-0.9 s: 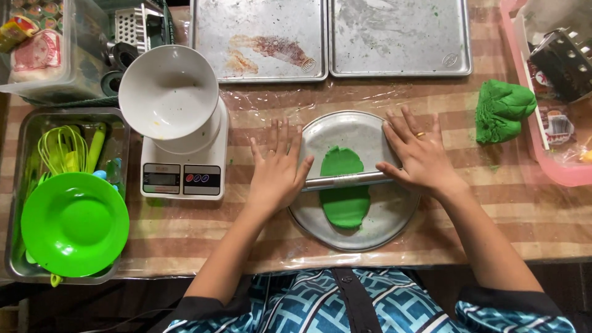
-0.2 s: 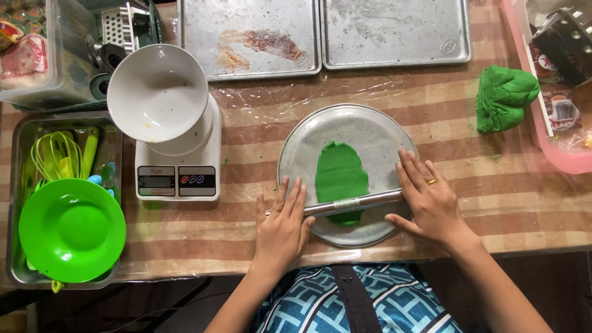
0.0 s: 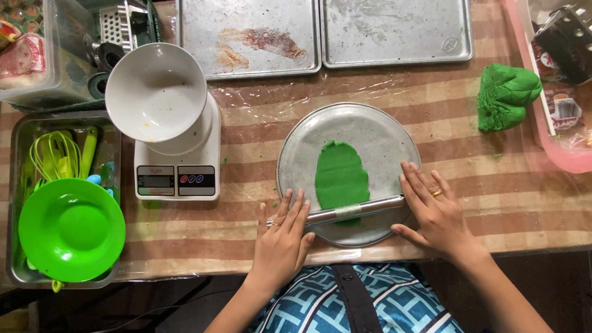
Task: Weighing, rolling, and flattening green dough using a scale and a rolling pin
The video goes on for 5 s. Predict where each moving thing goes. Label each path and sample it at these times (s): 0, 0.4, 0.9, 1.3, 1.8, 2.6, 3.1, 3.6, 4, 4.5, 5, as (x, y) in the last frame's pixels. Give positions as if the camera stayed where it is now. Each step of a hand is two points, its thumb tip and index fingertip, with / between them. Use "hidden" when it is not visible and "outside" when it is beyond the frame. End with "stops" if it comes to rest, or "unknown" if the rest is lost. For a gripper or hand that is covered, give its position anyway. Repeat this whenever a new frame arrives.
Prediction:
metal rolling pin: (352, 211) (355, 218) (347, 189) (347, 166) (347, 152) (352, 174) (361, 191) (357, 190) (345, 164) (341, 146) (340, 141)
left hand: (314, 233)/(309, 201) (316, 254)/(314, 222) (301, 162)/(286, 134) (283, 105)/(259, 76) (282, 74)/(259, 43) (310, 144)/(294, 114) (326, 194)/(314, 159) (320, 187)/(306, 151) (296, 117)/(281, 83) (284, 74)/(263, 42) (278, 69)/(264, 39)
right hand: (389, 226)/(400, 176) (393, 238)/(404, 194) (372, 174)/(384, 139) (376, 118)/(399, 86) (384, 77)/(408, 49) (378, 165)/(393, 130) (393, 203)/(406, 163) (372, 196)/(382, 156) (368, 137)/(380, 104) (373, 85)/(380, 79) (374, 71)/(383, 73)

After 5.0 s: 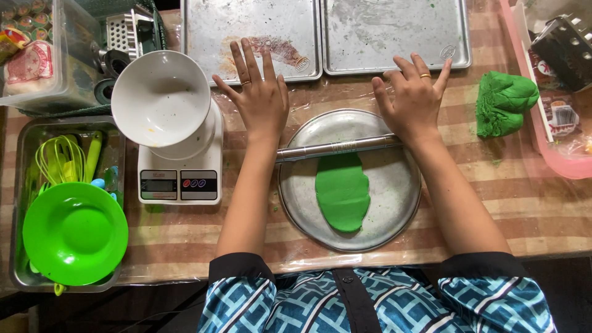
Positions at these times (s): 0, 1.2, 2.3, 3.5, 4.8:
metal rolling pin: (340, 147) (344, 169) (357, 200) (356, 215) (549, 73)
left hand: (280, 77)/(267, 48) (306, 128)/(286, 96) (327, 207)/(318, 173) (329, 227)/(323, 199) (375, 196)/(358, 155)
right hand: (374, 80)/(383, 81) (362, 146)/(372, 117) (380, 220)/(380, 178) (395, 226)/(389, 210) outside

